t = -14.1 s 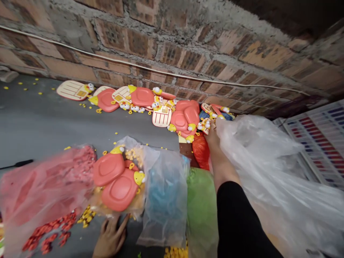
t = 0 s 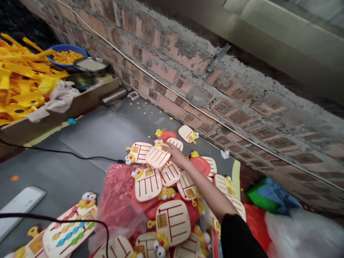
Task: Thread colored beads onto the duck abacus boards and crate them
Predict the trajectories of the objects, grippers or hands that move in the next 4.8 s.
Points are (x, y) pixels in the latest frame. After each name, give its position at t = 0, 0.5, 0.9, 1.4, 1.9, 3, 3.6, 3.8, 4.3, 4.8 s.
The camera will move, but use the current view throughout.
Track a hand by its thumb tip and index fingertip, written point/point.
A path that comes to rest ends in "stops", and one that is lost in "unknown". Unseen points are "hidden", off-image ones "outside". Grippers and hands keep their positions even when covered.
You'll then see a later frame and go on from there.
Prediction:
empty duck abacus board: (187, 133) (189, 133) (185, 181) (187, 194) (187, 194) hidden hidden hidden hidden hidden
empty duck abacus board: (116, 249) (116, 249) (116, 249) (116, 249) (116, 249) (116, 249) (116, 249) (116, 249) outside (161, 253)
empty duck abacus board: (158, 156) (136, 161) stops
right hand: (172, 152)/(164, 144) (187, 140)/(189, 133) (194, 192)/(189, 181) outside outside outside outside outside outside outside

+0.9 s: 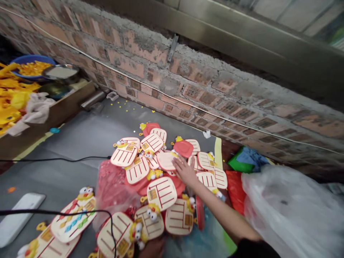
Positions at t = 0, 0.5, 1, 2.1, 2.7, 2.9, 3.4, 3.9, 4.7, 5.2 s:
empty duck abacus board: (167, 161) (171, 171) (171, 171) hidden hidden hidden hidden hidden hidden hidden
empty duck abacus board: (115, 234) (115, 234) (115, 234) (115, 234) (115, 234) (115, 234) (115, 236) (149, 218) (149, 214) (149, 214)
empty duck abacus board: hidden outside outside outside outside outside outside (105, 257) outside outside
right hand: (176, 168)/(171, 160) (187, 257)/(181, 239) outside outside outside outside (119, 257)/(116, 242) (158, 236)/(154, 221) (116, 231)/(115, 225) outside

